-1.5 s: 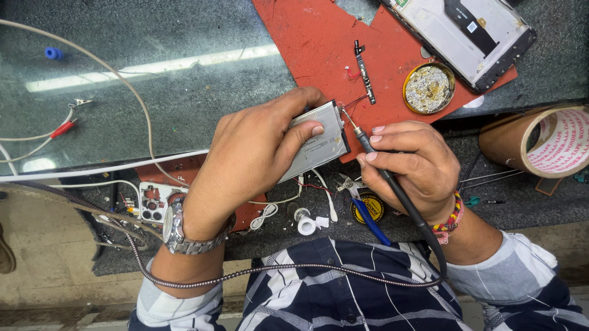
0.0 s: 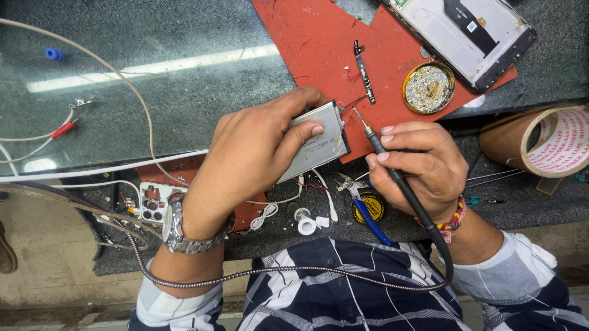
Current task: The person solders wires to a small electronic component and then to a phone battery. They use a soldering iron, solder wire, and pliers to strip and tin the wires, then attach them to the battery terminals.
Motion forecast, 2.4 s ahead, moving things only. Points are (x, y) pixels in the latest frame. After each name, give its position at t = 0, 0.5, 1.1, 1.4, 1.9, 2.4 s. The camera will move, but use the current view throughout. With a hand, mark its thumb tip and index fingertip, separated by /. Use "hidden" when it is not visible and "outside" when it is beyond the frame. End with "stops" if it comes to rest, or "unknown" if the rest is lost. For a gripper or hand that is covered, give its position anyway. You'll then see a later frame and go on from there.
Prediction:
black soldering iron: (399, 178) (406, 173) (388, 168) (386, 167) (410, 160) (432, 163)
silver phone battery: (307, 144) (307, 144) (307, 144) (306, 144) (306, 133) (303, 109)
narrow black circuit strip with wires: (364, 73) (364, 73) (364, 73) (362, 72) (363, 64) (403, 104)
left hand: (322, 125)/(321, 101) (322, 124)/(321, 99) (323, 125)/(324, 101) (322, 124)/(323, 101) (319, 128)/(320, 91) (314, 144)/(331, 120)
right hand: (368, 156)/(384, 156) (375, 151)/(395, 148) (351, 153)/(361, 132) (351, 147)/(359, 128) (367, 144)/(389, 128) (392, 136)/(417, 131)

